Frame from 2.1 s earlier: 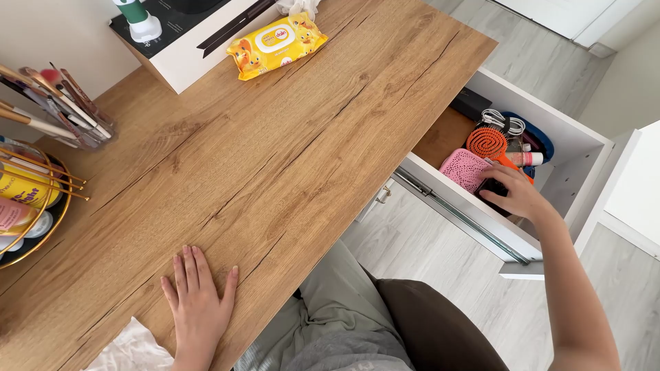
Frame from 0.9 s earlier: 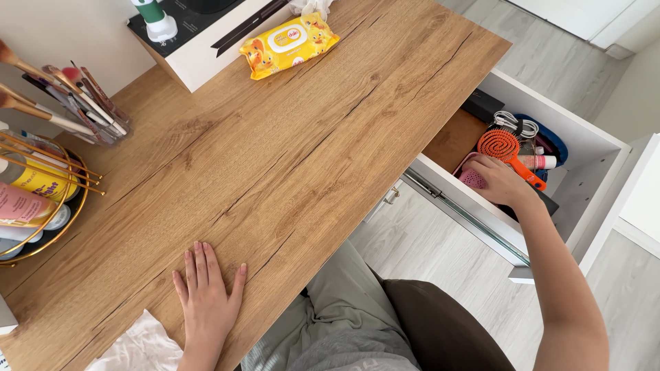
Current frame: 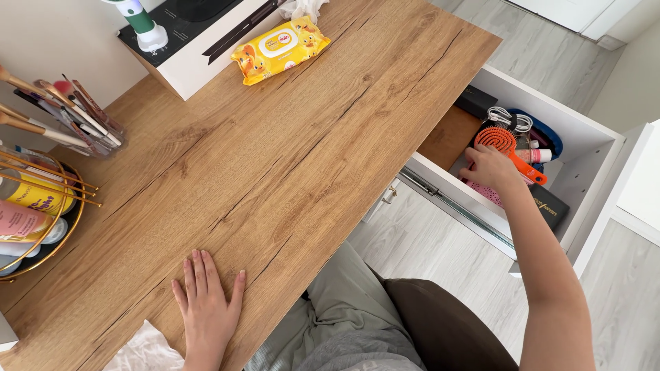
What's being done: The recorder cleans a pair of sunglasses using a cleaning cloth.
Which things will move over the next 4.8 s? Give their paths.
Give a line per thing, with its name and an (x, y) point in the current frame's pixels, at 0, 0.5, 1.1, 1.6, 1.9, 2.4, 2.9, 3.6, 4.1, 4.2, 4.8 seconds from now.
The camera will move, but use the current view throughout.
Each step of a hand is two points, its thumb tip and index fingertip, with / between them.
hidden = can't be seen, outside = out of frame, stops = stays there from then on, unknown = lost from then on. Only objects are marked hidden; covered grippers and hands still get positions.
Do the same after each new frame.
brown wooden box: (450, 136) (450, 136) (450, 136) (441, 139) (441, 136) (449, 130) (462, 127) (531, 138) (340, 164) (295, 180) (229, 213)
left hand: (242, 276)/(201, 254) (243, 275)/(202, 253) (244, 275)/(202, 253) (243, 275)/(201, 254) (243, 275)/(201, 253) (243, 276)/(201, 254) (244, 274)/(202, 252) (240, 273)/(199, 250) (240, 271)/(197, 250) (237, 270)/(185, 250) (177, 258)/(156, 245)
right hand: (462, 172)/(473, 163) (460, 133)/(463, 135) (447, 137)/(446, 143) (447, 133)/(452, 149) (445, 131)/(450, 145) (441, 126)/(443, 134) (471, 115)/(486, 127) (572, 142)/(561, 139) (389, 149)/(383, 147) (348, 163)/(343, 164) (263, 231)/(279, 222)

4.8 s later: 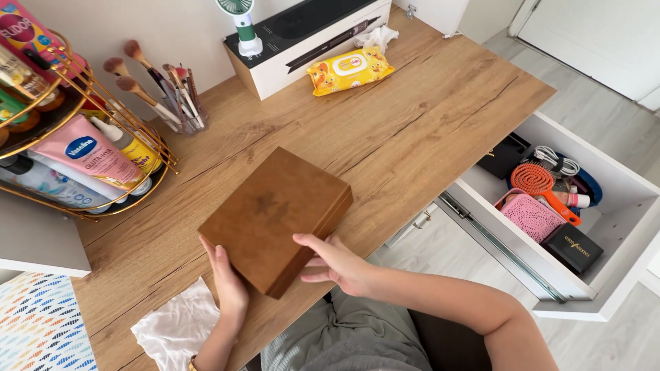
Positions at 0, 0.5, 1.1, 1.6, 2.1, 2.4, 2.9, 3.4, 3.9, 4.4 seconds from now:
brown wooden box: (274, 216) (270, 214) (264, 205) (262, 211) (257, 209) stops
black Ray-Ban box lid: (499, 158) (499, 158) (499, 158) (493, 150) (491, 146) (498, 142) (498, 141) (491, 142) (486, 145) (486, 147)
left hand: (219, 246)/(201, 232) (214, 236)/(202, 217) (212, 226)/(200, 209) (210, 230)/(201, 212) (204, 230)/(197, 211) (203, 229)/(197, 212) (202, 230)/(196, 212) (200, 225)/(197, 206) (200, 229)/(195, 214) (199, 229)/(193, 215)
right hand: (298, 238)/(310, 232) (307, 251)/(310, 257) (485, 150)/(482, 161) (474, 147)/(488, 161) (496, 142)/(492, 147) (500, 142)/(495, 148) (497, 142)/(497, 149) (495, 134)/(488, 139) (495, 136)/(482, 135) (494, 139)/(482, 142)

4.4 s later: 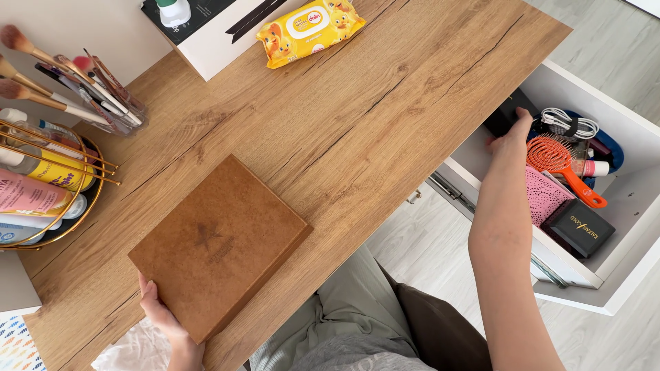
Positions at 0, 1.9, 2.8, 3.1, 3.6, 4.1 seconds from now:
brown wooden box: (219, 246) (199, 254) (221, 242) stops
black Ray-Ban box lid: (508, 113) (538, 180) outside outside outside (256, 313)
black box base with white interior: hidden (530, 192) hidden hidden outside outside
left hand: (153, 285)/(148, 259) (219, 312)/(141, 285) outside outside outside outside
right hand: (519, 105)/(503, 107) (577, 231)/(569, 223) (262, 331)/(269, 308) (256, 347)/(271, 291) outside/(212, 351) (313, 340)/(290, 269)

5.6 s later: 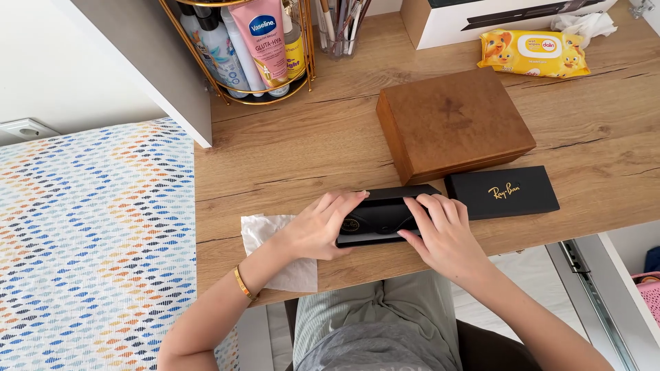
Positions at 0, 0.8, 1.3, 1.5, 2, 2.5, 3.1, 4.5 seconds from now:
black box base with white interior: (379, 218) (373, 206) (337, 163) stops
black leather sunglasses case: (377, 220) (431, 178) (414, 186) (407, 190) (386, 228) (398, 251) (395, 265) (378, 249)
black sunglasses: hidden hidden hidden hidden hidden hidden (380, 245) (445, 234)
left hand: (352, 248)/(362, 193) (348, 234)/(341, 162) (323, 200)/(305, 142) (340, 203)/(314, 144) (373, 234)/(375, 214) (381, 244)/(379, 221) (384, 243)/(366, 221) (372, 237)/(349, 216)
right hand: (402, 234)/(409, 201) (455, 206)/(453, 180) (443, 204)/(440, 181) (435, 208)/(433, 184) (387, 260)/(413, 208) (415, 238)/(418, 218) (424, 245)/(422, 243) (462, 238)/(447, 227)

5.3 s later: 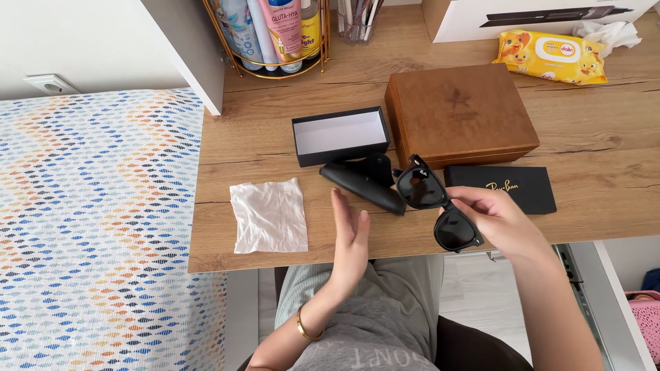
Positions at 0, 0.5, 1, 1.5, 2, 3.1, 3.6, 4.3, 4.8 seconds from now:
black sunglasses: (438, 205) (393, 218) (275, 204) (272, 214) (288, 212) (342, 234) (415, 226) (347, 238) (342, 261)
white cleaning cloth: (269, 216) (269, 216) (269, 216) (289, 232) (402, 295) (350, 277) (379, 263) (360, 269) (367, 278)
left hand: (365, 217)/(335, 191) (372, 219)/(372, 201) (264, 202)/(257, 190) (256, 215)/(251, 203) (274, 209)/(273, 200) (328, 219)/(330, 210) (318, 204)/(327, 210) (336, 232)/(335, 216) (284, 198)/(262, 184)
right hand: (453, 205)/(439, 195) (402, 220)/(389, 206) (333, 241)/(323, 240) (302, 274)/(292, 255) (410, 250)/(406, 256) (352, 258)/(350, 239) (403, 246)/(404, 236) (363, 259)/(361, 236) (366, 269)/(363, 256)

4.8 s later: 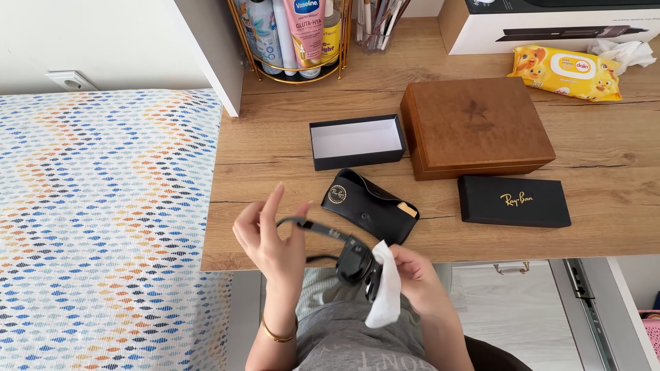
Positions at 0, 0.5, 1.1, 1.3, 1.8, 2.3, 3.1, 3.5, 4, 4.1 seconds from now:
black sunglasses: (361, 268) (356, 245) (351, 248) (360, 193) (350, 130) (353, 144) (340, 140) stops
white cleaning cloth: (385, 286) (384, 278) (366, 281) (381, 226) (368, 177) (367, 182) (369, 187) (369, 184) (361, 188) (360, 188)
left hand: (306, 203)/(285, 188) (321, 261)/(366, 214) (306, 262)/(356, 226) (313, 193)/(370, 169) (309, 113)/(356, 106) (312, 135)/(357, 122) (298, 121)/(351, 116) (307, 130)/(351, 120) (300, 125)/(349, 119) (303, 126)/(350, 120)
right hand: (382, 277)/(379, 264) (381, 263)/(376, 246) (362, 260)/(360, 239) (384, 213)/(380, 201) (371, 155)/(365, 135) (372, 163)/(365, 163) (370, 181)/(362, 159) (373, 161)/(367, 164) (361, 176)/(357, 162) (361, 174)/(358, 163)

